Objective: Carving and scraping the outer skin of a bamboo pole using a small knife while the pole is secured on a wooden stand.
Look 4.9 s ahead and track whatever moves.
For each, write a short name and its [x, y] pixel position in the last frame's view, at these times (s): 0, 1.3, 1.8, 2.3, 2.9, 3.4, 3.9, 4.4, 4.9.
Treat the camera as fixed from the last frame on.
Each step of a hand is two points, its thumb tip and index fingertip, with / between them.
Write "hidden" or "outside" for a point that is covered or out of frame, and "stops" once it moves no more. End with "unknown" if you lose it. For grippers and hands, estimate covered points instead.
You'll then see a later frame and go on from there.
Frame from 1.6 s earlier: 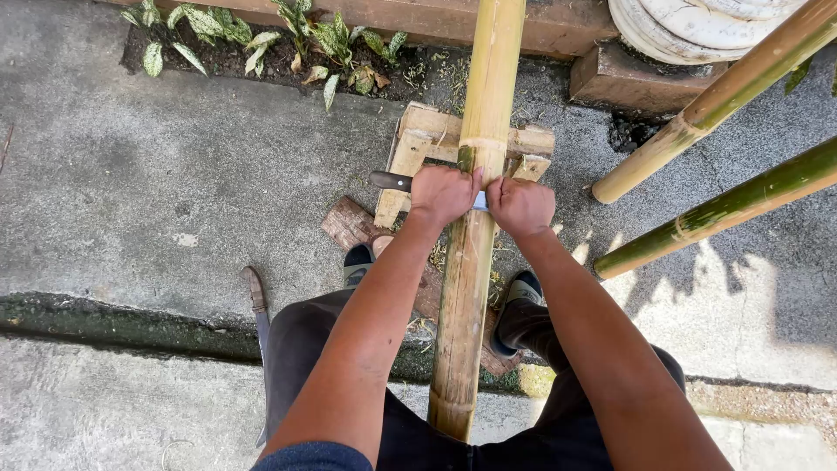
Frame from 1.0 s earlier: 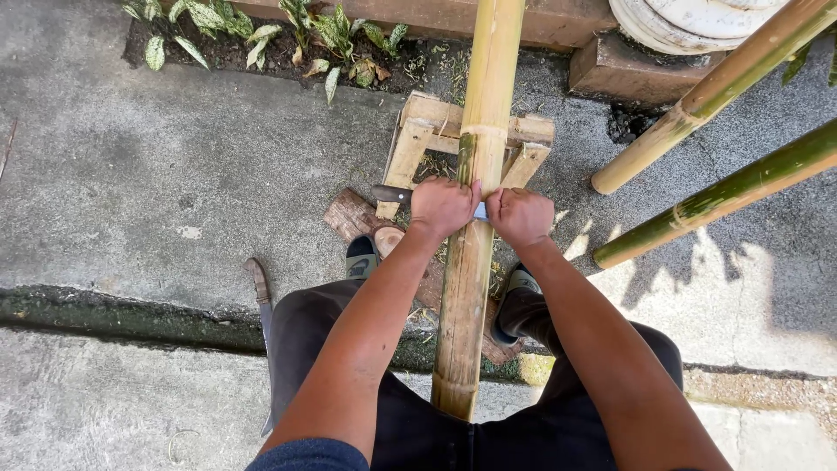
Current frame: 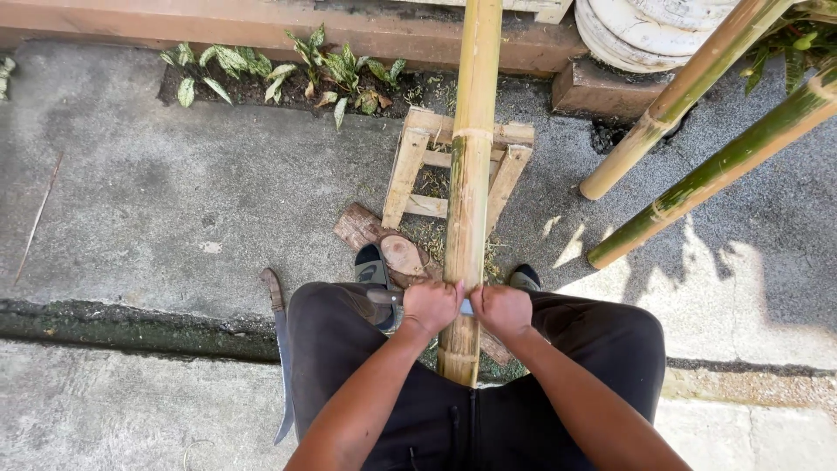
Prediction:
small knife with dark wooden handle: [464, 306] [468, 173] [467, 201] [462, 297] [469, 183] [470, 174] [470, 181] [468, 200] [464, 237]
left hand: [461, 281]/[445, 303] [469, 152]/[444, 181] [467, 184]/[439, 212] [460, 277]/[436, 302] [469, 163]/[447, 189] [468, 151]/[452, 174] [467, 160]/[449, 185] [463, 177]/[448, 199] [461, 215]/[445, 237]
right hand: [477, 285]/[488, 302] [487, 149]/[492, 169] [484, 178]/[489, 201] [476, 272]/[486, 288] [480, 162]/[488, 181] [484, 149]/[489, 171] [484, 157]/[488, 179] [481, 175]/[485, 196] [478, 214]/[484, 232]

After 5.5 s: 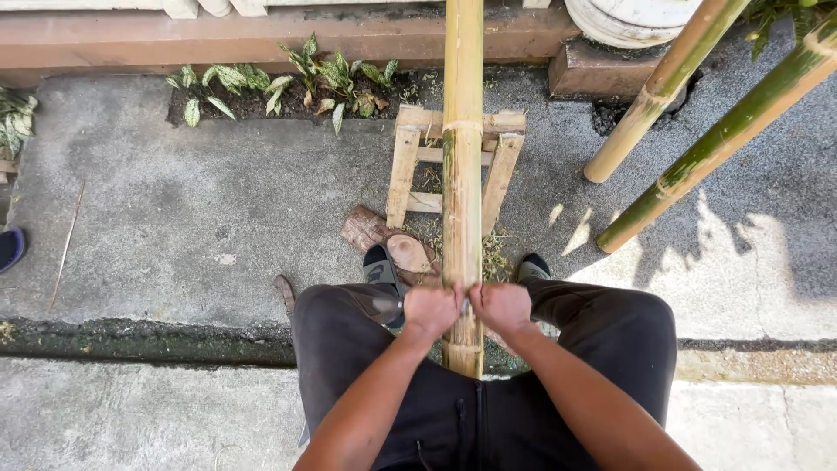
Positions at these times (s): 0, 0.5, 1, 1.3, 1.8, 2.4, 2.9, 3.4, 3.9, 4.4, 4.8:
small knife with dark wooden handle: [464, 306] [465, 208] [465, 166] [466, 174] [466, 192] [466, 195] [467, 188] [467, 203] [470, 230] [468, 286] [469, 255]
left hand: [459, 284]/[442, 313] [461, 186]/[442, 213] [460, 142]/[444, 167] [460, 151]/[446, 178] [459, 169]/[445, 194] [460, 172]/[447, 196] [462, 165]/[447, 190] [459, 180]/[446, 204] [462, 207]/[449, 228] [462, 266]/[446, 289] [460, 233]/[445, 253]
right hand: [475, 283]/[489, 305] [478, 181]/[485, 202] [480, 140]/[484, 161] [479, 149]/[484, 170] [479, 166]/[485, 186] [480, 170]/[485, 192] [481, 162]/[486, 184] [481, 179]/[488, 199] [482, 206]/[489, 224] [480, 264]/[490, 285] [480, 232]/[490, 250]

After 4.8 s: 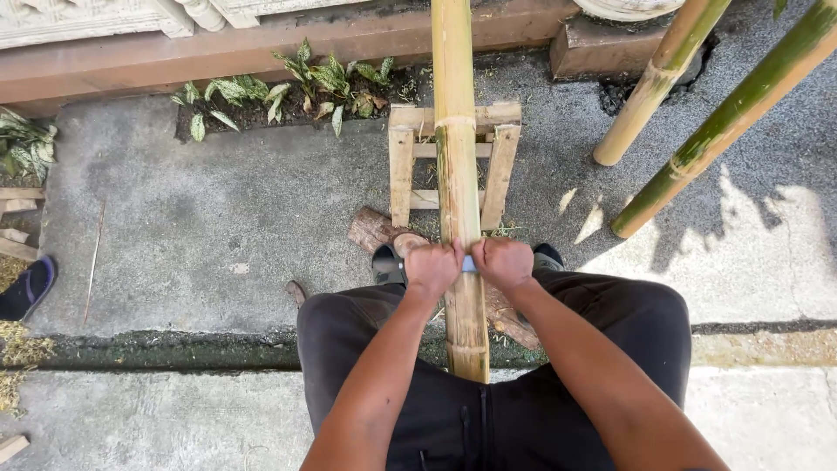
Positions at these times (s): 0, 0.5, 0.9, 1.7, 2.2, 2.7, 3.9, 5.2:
small knife with dark wooden handle: [468, 263] [462, 170] [463, 179] [464, 182] [466, 200] [465, 192] [465, 219] [472, 235]
left hand: [457, 241]/[445, 262] [455, 148]/[441, 176] [455, 157]/[442, 185] [457, 159]/[444, 186] [459, 176]/[446, 200] [456, 169]/[444, 194] [456, 197]/[444, 223] [462, 210]/[451, 232]
right hand: [477, 238]/[489, 256] [475, 143]/[480, 164] [474, 150]/[482, 172] [476, 154]/[483, 177] [477, 174]/[485, 196] [475, 165]/[483, 186] [476, 194]/[486, 215] [484, 209]/[492, 227]

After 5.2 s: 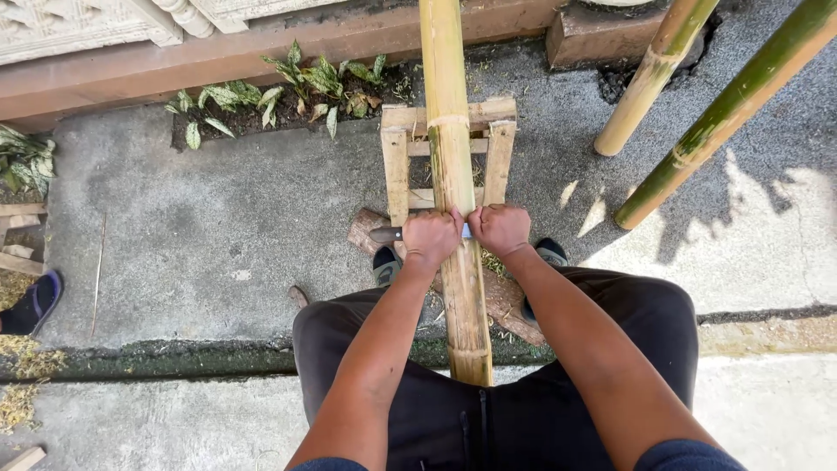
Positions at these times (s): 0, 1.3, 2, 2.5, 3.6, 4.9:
small knife with dark wooden handle: [466, 232] [449, 207] [420, 114] [417, 106] [418, 108] [429, 139]
left hand: [454, 207]/[444, 230] [440, 179]/[431, 215] [410, 85]/[407, 122] [408, 80]/[405, 115] [401, 80]/[405, 114] [414, 113]/[416, 149]
right hand: [477, 205]/[486, 223] [454, 175]/[474, 193] [418, 79]/[436, 95] [419, 74]/[436, 89] [418, 72]/[437, 87] [432, 108]/[450, 124]

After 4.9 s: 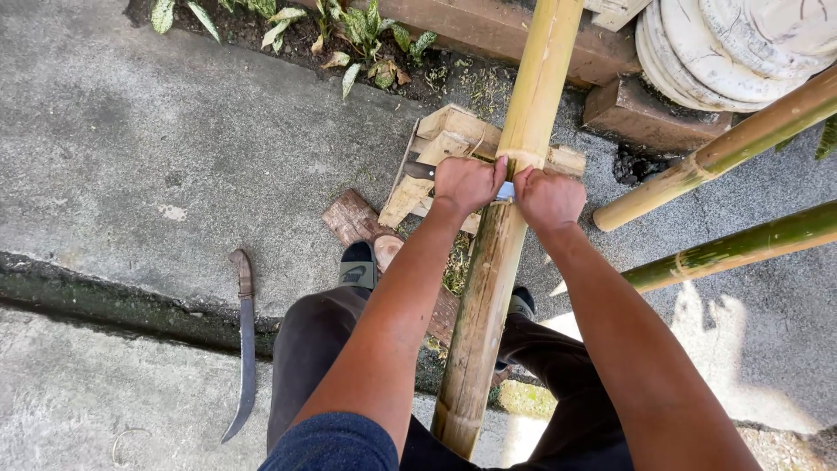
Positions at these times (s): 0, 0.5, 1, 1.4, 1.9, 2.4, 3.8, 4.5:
small knife with dark wooden handle: [504, 191] [510, 150] [506, 148] [499, 189] [498, 186] [497, 204] [495, 254] [497, 155]
left hand: [505, 159]/[480, 191] [512, 118]/[485, 152] [507, 113]/[485, 144] [499, 156]/[475, 190] [497, 150]/[475, 184] [495, 173]/[473, 205] [495, 225]/[469, 257] [497, 122]/[475, 154]
right hand: [527, 166]/[533, 189] [532, 122]/[538, 148] [529, 117]/[535, 140] [521, 162]/[528, 185] [519, 154]/[525, 177] [519, 177]/[525, 203] [515, 229]/[520, 252] [519, 126]/[525, 148]

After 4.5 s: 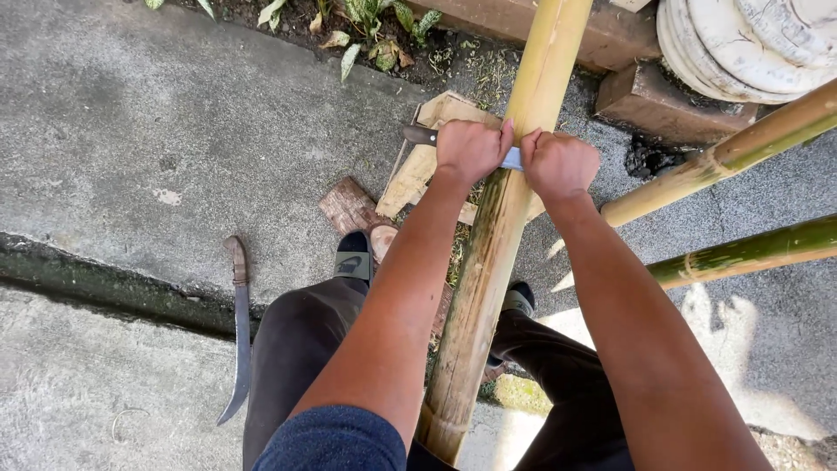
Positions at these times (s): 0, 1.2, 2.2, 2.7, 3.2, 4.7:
small knife with dark wooden handle: [510, 158] [488, 290] [516, 200] [506, 245] [484, 330] [508, 242]
left hand: [511, 124]/[487, 156] [487, 260]/[465, 287] [517, 166]/[490, 198] [507, 215]/[482, 241] [485, 298]/[457, 321] [509, 210]/[482, 237]
right hand: [535, 129]/[541, 152] [507, 268]/[517, 292] [542, 175]/[544, 197] [533, 222]/[535, 243] [506, 307]/[511, 329] [535, 220]/[536, 240]

